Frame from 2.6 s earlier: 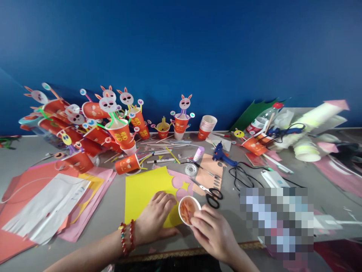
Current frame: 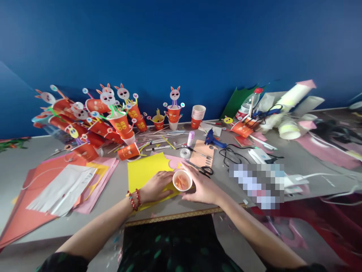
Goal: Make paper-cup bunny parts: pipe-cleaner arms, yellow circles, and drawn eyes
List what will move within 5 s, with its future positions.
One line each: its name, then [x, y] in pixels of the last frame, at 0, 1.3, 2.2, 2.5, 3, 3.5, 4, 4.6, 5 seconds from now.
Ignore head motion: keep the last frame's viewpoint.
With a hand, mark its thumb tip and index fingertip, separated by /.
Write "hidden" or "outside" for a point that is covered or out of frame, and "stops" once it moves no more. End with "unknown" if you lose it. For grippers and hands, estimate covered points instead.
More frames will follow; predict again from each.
white paper cup: [182, 181] [183, 180] [186, 182] [186, 183] [175, 165] [170, 149] [174, 160] [172, 177] [171, 177]
left hand: [173, 192]/[180, 178] [166, 194]/[170, 186] [163, 197]/[168, 186] [163, 197]/[167, 186] [163, 197]/[169, 186] [166, 206]/[171, 188] [165, 198]/[169, 184] [171, 188]/[169, 167] [171, 187]/[169, 166]
right hand: [184, 196]/[181, 163] [187, 188]/[178, 168] [190, 187]/[180, 171] [190, 187]/[179, 172] [176, 171]/[175, 152] [168, 154]/[173, 139] [174, 168]/[175, 146] [177, 189]/[174, 162] [184, 186]/[179, 163]

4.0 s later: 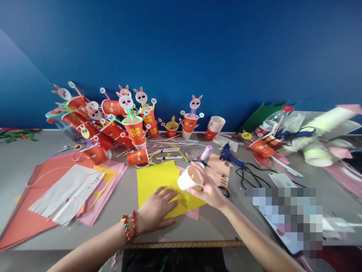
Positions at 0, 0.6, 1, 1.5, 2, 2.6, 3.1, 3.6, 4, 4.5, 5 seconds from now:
white paper cup: [190, 178] [186, 198] [185, 198] [189, 198] stops
white pen with black tip: [214, 170] [214, 170] [214, 170] [214, 170] [214, 170] [214, 170] [213, 169] [216, 169] [215, 186] [205, 187] [211, 220]
purple glue stick: [206, 153] [206, 153] [206, 153] [206, 153] [206, 153] [206, 153] [206, 153] [202, 152] [189, 160] stops
left hand: [176, 221]/[181, 205] [184, 211]/[184, 186] [184, 210]/[184, 185] [187, 210]/[189, 187] [185, 209]/[189, 187] [184, 210]/[189, 188] [186, 210]/[191, 190] stops
right hand: [190, 188]/[192, 163] [189, 212]/[189, 181] [197, 209]/[195, 183] [200, 209]/[196, 186] [202, 209]/[196, 186] [201, 209]/[196, 186] [219, 178]/[215, 173] [220, 175]/[212, 174] [215, 189]/[210, 193] [201, 190]/[199, 195] [209, 217]/[205, 219]

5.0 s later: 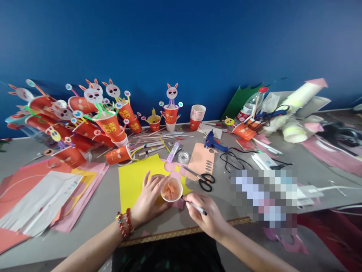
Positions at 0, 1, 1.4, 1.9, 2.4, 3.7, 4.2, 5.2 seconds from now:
white pen with black tip: [196, 206] [186, 218] [205, 196] [175, 160] hidden [195, 186] [198, 195] [173, 227]
right hand: [190, 203]/[186, 205] [181, 213]/[173, 212] [197, 195]/[191, 194] [168, 168]/[169, 170] [157, 175]/[162, 178] [189, 187]/[189, 191] [191, 191]/[181, 184] [170, 215]/[164, 215]

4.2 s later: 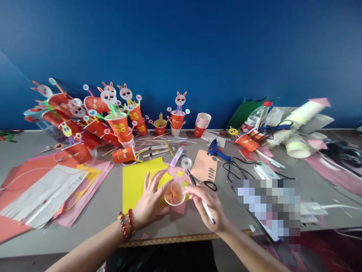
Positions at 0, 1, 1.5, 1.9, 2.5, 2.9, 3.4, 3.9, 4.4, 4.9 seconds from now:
white paper cup: [174, 193] [174, 195] [175, 194] [175, 194] [189, 163] [190, 143] stops
yellow paper sheet: [148, 184] [148, 184] [148, 184] [148, 184] [148, 184] [148, 184] [148, 184] [151, 184] [147, 173] [165, 173]
white pen with black tip: [203, 199] [174, 231] [176, 232] [215, 231] [206, 174] [201, 150] [202, 159] [202, 160] hidden hidden
black-handled scissors: [206, 184] [206, 184] [206, 184] [206, 184] [206, 184] [206, 184] [206, 184] [201, 183] [210, 178] [205, 171]
left hand: [166, 201]/[174, 181] [166, 202]/[175, 180] [165, 201]/[175, 180] [166, 201]/[175, 180] [165, 196]/[161, 169] [155, 190]/[160, 170] [159, 193]/[166, 176] [165, 210]/[166, 194] [151, 187]/[152, 192] [150, 200]/[159, 196]
right hand: [195, 196]/[186, 188] [172, 218]/[166, 218] [176, 223]/[170, 227] [204, 218]/[196, 209] [198, 172]/[193, 170] [197, 147]/[193, 144] [210, 155]/[203, 148] [211, 190]/[211, 190] [212, 179]/[211, 180] [206, 176]/[189, 176]

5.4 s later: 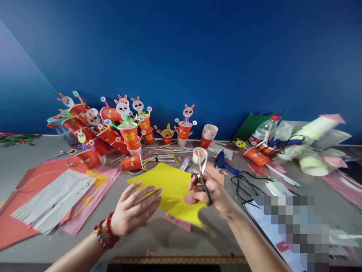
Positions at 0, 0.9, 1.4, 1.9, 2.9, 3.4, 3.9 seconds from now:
yellow paper sheet: [169, 192] [165, 201] [209, 175] [194, 173] [135, 171] [135, 165] [113, 165]
black-handled scissors: [201, 181] [205, 184] [257, 177] hidden [201, 178] [196, 172] [174, 189]
left hand: [153, 200]/[162, 201] [150, 209]/[158, 213] [120, 220]/[113, 223] unknown
right hand: [191, 194]/[195, 181] [210, 203]/[196, 190] [273, 192]/[247, 175] [259, 214]/[240, 186] [188, 191]/[191, 184] [183, 183]/[188, 180] [172, 202]/[169, 207]

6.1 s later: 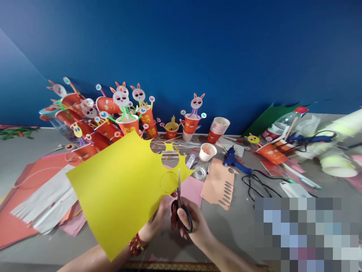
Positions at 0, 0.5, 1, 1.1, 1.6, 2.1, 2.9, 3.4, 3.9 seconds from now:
yellow paper sheet: hidden hidden [112, 186] [113, 187] [120, 183] [120, 178] [131, 174] [131, 171] [132, 168]
black-handled scissors: [180, 202] [180, 202] [180, 202] [180, 201] [181, 202] [184, 205] [188, 198] stops
right hand: [178, 208]/[174, 214] [177, 207]/[175, 214] [176, 207]/[175, 214] [177, 207]/[175, 214] [177, 207]/[175, 214] [181, 210]/[178, 216] [186, 206]/[185, 212] [186, 208]/[184, 215] [186, 209]/[185, 215]

